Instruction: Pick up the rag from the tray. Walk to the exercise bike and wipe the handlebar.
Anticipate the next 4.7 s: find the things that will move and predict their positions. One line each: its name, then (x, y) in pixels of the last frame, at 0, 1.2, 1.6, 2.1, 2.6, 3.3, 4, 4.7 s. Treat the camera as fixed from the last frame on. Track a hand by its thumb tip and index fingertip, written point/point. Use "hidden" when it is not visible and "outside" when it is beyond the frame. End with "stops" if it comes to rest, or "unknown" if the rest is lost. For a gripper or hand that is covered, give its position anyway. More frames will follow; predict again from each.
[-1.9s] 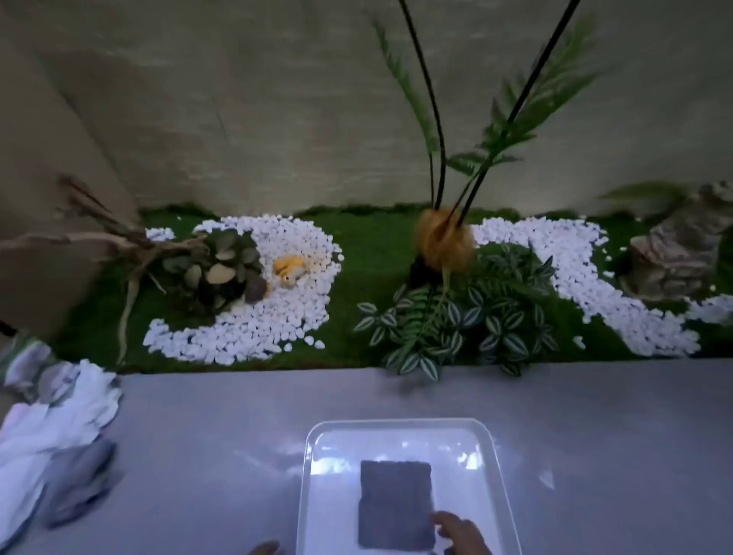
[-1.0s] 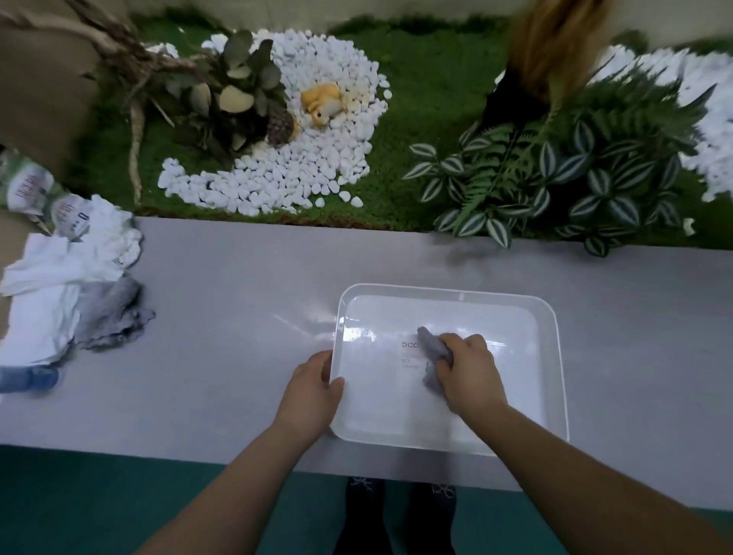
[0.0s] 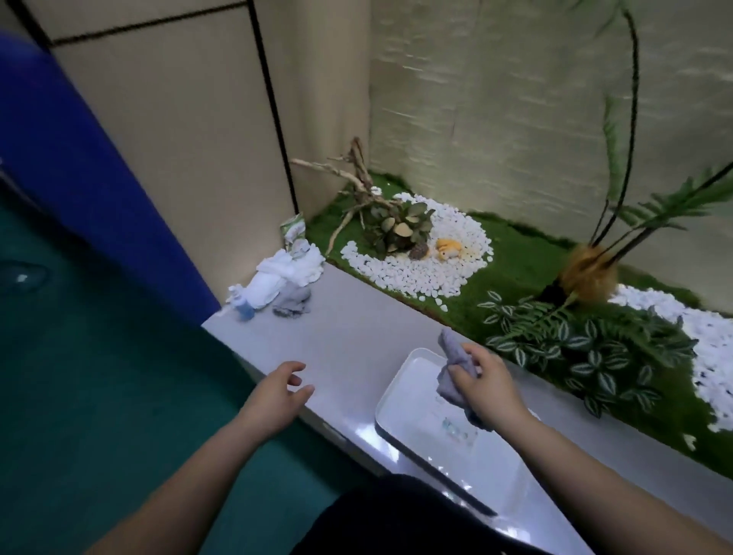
gray rag: (456, 372) outside hidden hidden hidden hidden hidden hidden
right hand: (457, 366)/(449, 358) outside unknown

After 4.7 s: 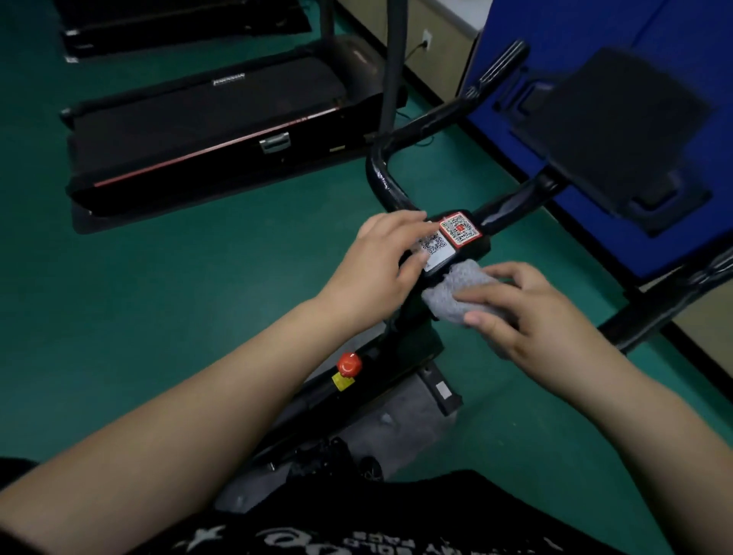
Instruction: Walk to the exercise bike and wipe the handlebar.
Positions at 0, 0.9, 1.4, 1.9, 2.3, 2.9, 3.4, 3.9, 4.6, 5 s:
gray rag: (460, 291) (468, 302) (480, 314) (463, 298) (665, 355) (632, 314) (671, 290) (683, 288) (695, 280) (727, 252)
left hand: (423, 251)/(432, 222) (430, 252)/(445, 219) (435, 251)/(447, 221) (444, 252)/(460, 220) (444, 251)/(458, 222) stops
right hand: (462, 323)/(452, 304) (469, 323)/(472, 312) (480, 341)/(482, 325) (461, 319)/(466, 306) (665, 369)/(664, 366) (635, 310)/(641, 312) (670, 287)/(685, 285) (680, 281)/(704, 293) (692, 277)/(696, 284) (725, 237)/outside

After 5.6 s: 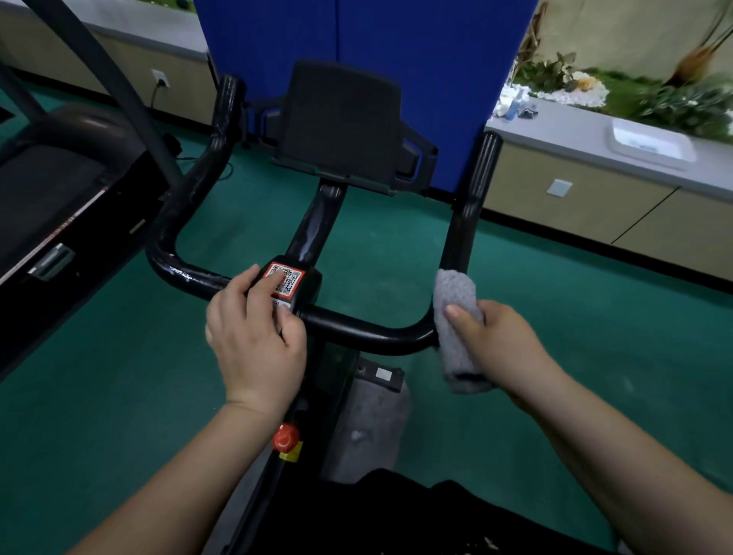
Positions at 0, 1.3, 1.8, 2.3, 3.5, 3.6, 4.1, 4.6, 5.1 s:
gray rag: (458, 327) (327, 300) (314, 211) (279, 243) (303, 201) (309, 220) (325, 253) (265, 267) (213, 271)
left hand: (279, 311)/(274, 275) (280, 309)/(273, 276) (281, 308)/(275, 275) (280, 308)/(277, 277) (284, 306)/(279, 275) (284, 305)/(278, 276) (287, 304)/(279, 274) (238, 262)/(235, 254) (211, 293)/(216, 276)
right hand: (447, 306)/(458, 330) (329, 302)/(324, 300) (321, 227)/(304, 206) (286, 248)/(272, 245) (316, 216)/(301, 209) (321, 236)/(307, 222) (325, 247)/(319, 234) (258, 248)/(259, 218) (271, 287)/(270, 269)

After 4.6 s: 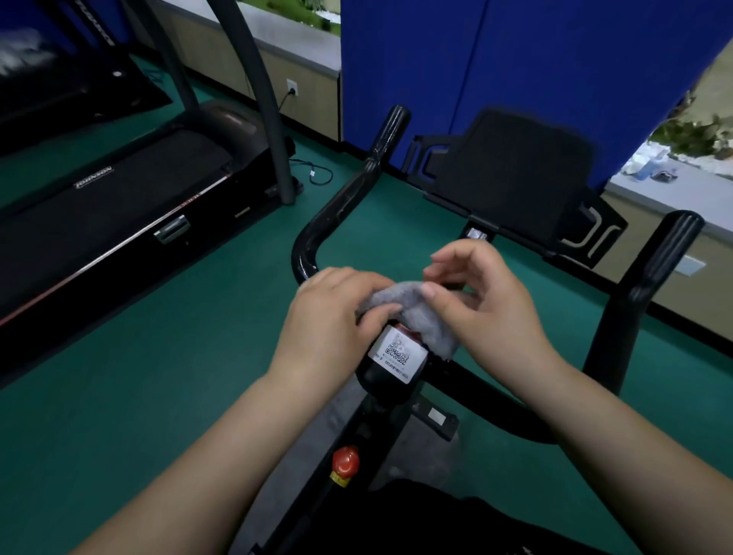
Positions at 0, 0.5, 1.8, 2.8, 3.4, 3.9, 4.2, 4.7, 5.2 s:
gray rag: (421, 311) (360, 299) (311, 282) (359, 193) (368, 185) (407, 111) (376, 170) (394, 133) (366, 181)
left hand: (396, 300)/(389, 288) (357, 321)/(358, 302) (298, 271)/(282, 256) (367, 199)/(344, 176) (372, 188)/(350, 172) (414, 106)/(389, 108) (377, 174)/(357, 162) (406, 129)/(385, 135) (377, 177)/(358, 188)
right hand: (418, 290)/(434, 263) (411, 328)/(410, 308) (410, 330)/(408, 308) (409, 326)/(407, 308) (403, 327)/(406, 299) stops

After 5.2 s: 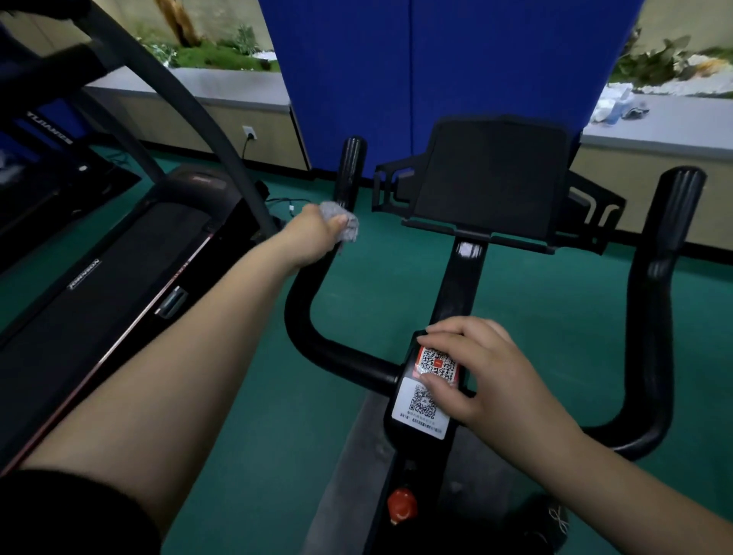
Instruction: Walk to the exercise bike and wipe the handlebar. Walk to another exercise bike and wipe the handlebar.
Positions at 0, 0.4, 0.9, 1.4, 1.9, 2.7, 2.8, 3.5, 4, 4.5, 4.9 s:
gray rag: (340, 221) (298, 312) (344, 386) outside outside hidden hidden hidden hidden hidden hidden
left hand: (350, 215)/(335, 229) (294, 305)/(290, 317) (343, 378)/(340, 386) outside/(412, 536) outside unknown
right hand: (422, 378)/(414, 343) (424, 379)/(417, 341) (428, 376)/(418, 339) (625, 551)/(605, 528) outside unknown

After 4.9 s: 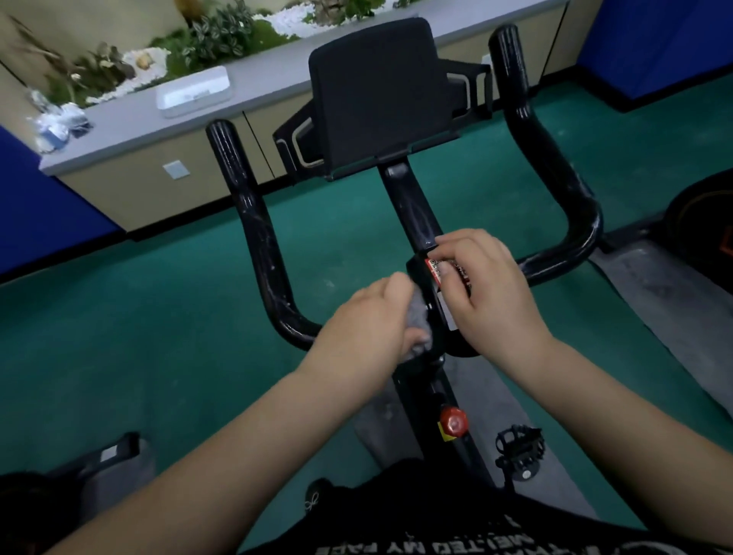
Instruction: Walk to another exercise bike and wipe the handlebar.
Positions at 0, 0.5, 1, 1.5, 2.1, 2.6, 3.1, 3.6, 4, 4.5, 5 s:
gray rag: (417, 320) (393, 330) (222, 308) (252, 231) (263, 264) (243, 213) (215, 122) (224, 145) (238, 255) (279, 247) (364, 333)
left hand: (428, 326)/(404, 301) (405, 333)/(381, 308) (232, 312)/(214, 301) (257, 224)/(229, 228) (264, 250)/(237, 256) (245, 201)/(224, 206) (215, 110)/(197, 116) (218, 128)/(208, 145) (242, 239)/(229, 235) (279, 260)/(291, 244) (379, 345)/(381, 292)

